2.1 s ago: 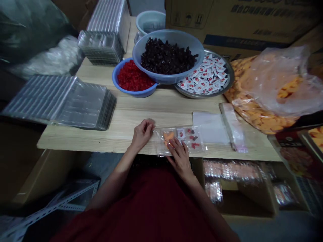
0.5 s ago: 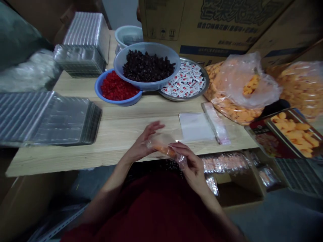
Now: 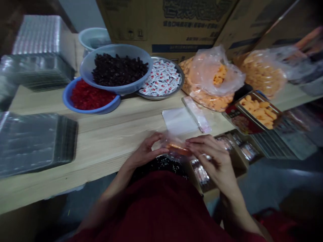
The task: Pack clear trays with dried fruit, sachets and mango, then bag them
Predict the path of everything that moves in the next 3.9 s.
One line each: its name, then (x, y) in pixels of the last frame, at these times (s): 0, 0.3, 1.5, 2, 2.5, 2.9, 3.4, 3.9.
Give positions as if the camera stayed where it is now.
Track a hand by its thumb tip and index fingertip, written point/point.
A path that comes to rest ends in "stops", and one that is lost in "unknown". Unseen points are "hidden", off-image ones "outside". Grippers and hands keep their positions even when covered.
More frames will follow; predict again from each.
filled snack tray in clear bag: (176, 147) (245, 161) hidden hidden hidden hidden hidden hidden
clear compartment tray: hidden hidden hidden hidden hidden outside (60, 173) (130, 141)
left hand: (167, 150)/(170, 140) (166, 144)/(165, 137) outside outside outside outside (24, 195)/(32, 195) (73, 125)/(72, 128)
right hand: (194, 151)/(187, 147) (279, 165)/(268, 160) unknown

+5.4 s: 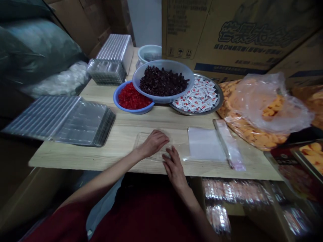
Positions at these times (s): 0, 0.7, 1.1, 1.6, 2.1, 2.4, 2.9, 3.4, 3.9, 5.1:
left hand: (168, 142)/(169, 143) (145, 104)/(142, 105) (143, 103)/(142, 103) (138, 96)/(135, 98) (157, 87)/(157, 85) (154, 82)/(152, 81) (167, 149)/(169, 147) (137, 100)/(134, 97) (136, 98)/(136, 94) (166, 155)/(166, 154)
right hand: (166, 162)/(161, 155) (173, 160)/(169, 153) (171, 159)/(167, 154) (174, 157)/(170, 151) (172, 156)/(168, 151) (179, 161)/(174, 154) (174, 157)/(169, 151) (166, 155)/(161, 147) (170, 156)/(165, 150) (171, 154)/(166, 152)

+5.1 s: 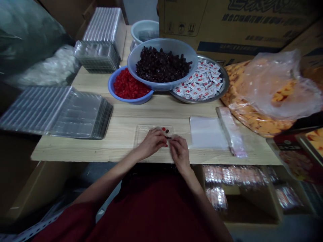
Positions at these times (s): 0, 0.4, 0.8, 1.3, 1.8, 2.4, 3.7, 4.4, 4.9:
white and red sachet: hidden hidden hidden (202, 89) (152, 129) (158, 130) stops
white and red sachet: hidden hidden hidden (210, 87) (173, 129) (159, 141) stops
left hand: (168, 146)/(167, 144) (158, 135)/(158, 137) (154, 139)/(155, 141) (152, 133)/(153, 133) (153, 127)/(151, 125) (158, 139)/(158, 137) (152, 137)/(153, 133) (148, 138)/(149, 134) (154, 136)/(154, 133)
right hand: (173, 145)/(168, 142) (208, 110)/(205, 107) (190, 98)/(190, 91) (202, 87)/(199, 86) (169, 127)/(169, 123) (159, 144)/(160, 134) unknown

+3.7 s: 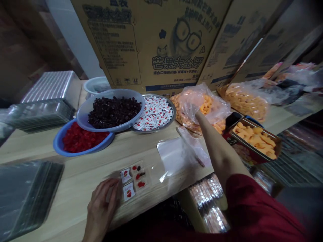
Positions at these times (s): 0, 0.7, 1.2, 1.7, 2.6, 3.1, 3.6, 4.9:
orange mango piece: hidden hidden (214, 106) (202, 112) (115, 180) stops
left hand: (117, 187)/(118, 181) (113, 191)/(114, 184) (118, 185)/(119, 180) (120, 179)/(122, 175) (107, 190)/(108, 184) (107, 189)/(107, 183) (107, 190)/(107, 185) (107, 195)/(105, 188)

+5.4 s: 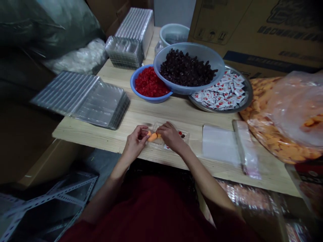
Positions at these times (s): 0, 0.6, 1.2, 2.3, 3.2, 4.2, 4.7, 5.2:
clear tray lid: hidden hidden hidden (105, 102) (105, 101) (131, 94) (168, 135) (170, 133)
white and red sachet: (167, 147) (167, 147) (167, 147) (167, 147) (167, 147) (168, 144) (168, 142) (167, 139)
orange mango piece: (152, 137) (159, 137) hidden (157, 136) (157, 136) (158, 135) stops
left hand: (150, 135)/(149, 129) (156, 135)/(158, 132) (173, 138)/(175, 124) (113, 107)/(112, 108) (116, 104)/(115, 108) (127, 116)/(126, 118) (148, 124)/(149, 119) (153, 129)/(154, 124)
right hand: (160, 135)/(155, 136) (163, 131)/(159, 132) (188, 129)/(172, 125) (182, 149)/(179, 143) (183, 149)/(180, 143) (173, 143)/(169, 137) (187, 142)/(190, 133) (184, 136)/(188, 128)

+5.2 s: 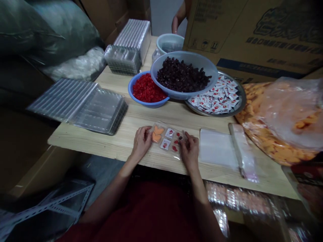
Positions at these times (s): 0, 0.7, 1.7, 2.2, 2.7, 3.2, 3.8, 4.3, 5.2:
clear compartment tray: (168, 138) (165, 135) (169, 154) (152, 141) (157, 143) (168, 144) (171, 147) (172, 156) (176, 156)
clear tray lid: (168, 138) (165, 135) (170, 154) (153, 141) (158, 142) (170, 144) (173, 147) (174, 157) (178, 156)
clear plastic bag: hidden hidden hidden (210, 148) (202, 151) (195, 144) (192, 148) (184, 152) (184, 155)
red dried fruit piece: (178, 134) (175, 131) (180, 145) (161, 129) (167, 131) (179, 131) (180, 134) (183, 146) (188, 147)
dark dried fruit piece: (180, 138) (178, 134) (183, 147) (164, 129) (170, 132) (182, 132) (184, 134) (186, 147) (191, 149)
red dried fruit piece: (176, 142) (174, 138) (181, 153) (164, 135) (170, 138) (182, 139) (184, 142) (186, 147) (189, 156)
dark dried fruit piece: hidden (177, 139) (171, 135) (168, 133) (173, 136) (186, 137) (187, 140) hidden hidden
red dried fruit piece: (175, 149) (174, 144) (182, 160) (167, 141) (172, 144) (185, 145) (187, 148) (188, 162) (189, 164)
white and red sachet: (170, 133) (167, 130) (170, 147) (152, 134) (158, 135) (169, 136) (171, 139) (174, 150) (178, 149)
white and red sachet: (165, 144) (164, 141) (171, 162) (158, 145) (163, 147) (175, 150) (178, 153) (178, 165) (179, 164)
orange mango piece: (158, 130) (157, 128) (156, 148) (139, 139) (144, 140) (155, 141) (158, 144) (160, 153) (163, 149)
orange mango piece: (156, 138) (154, 136) (158, 160) (144, 149) (150, 150) (161, 152) (165, 155) (165, 166) (166, 162)
left hand: (151, 134)/(152, 129) (148, 132)/(150, 128) (163, 153)/(164, 148) (148, 143)/(149, 139) (153, 145)/(153, 142) (164, 146)/(164, 143) (166, 149)/(163, 144) (168, 160)/(166, 154) (172, 156)/(170, 150)
right hand: (182, 140)/(185, 132) (181, 133)/(181, 127) (191, 149)/(189, 141) (194, 163)/(196, 158) (202, 159)/(199, 163) (195, 148)/(195, 156) (197, 152)/(196, 155) (197, 151)/(196, 155) (195, 145)/(194, 146)

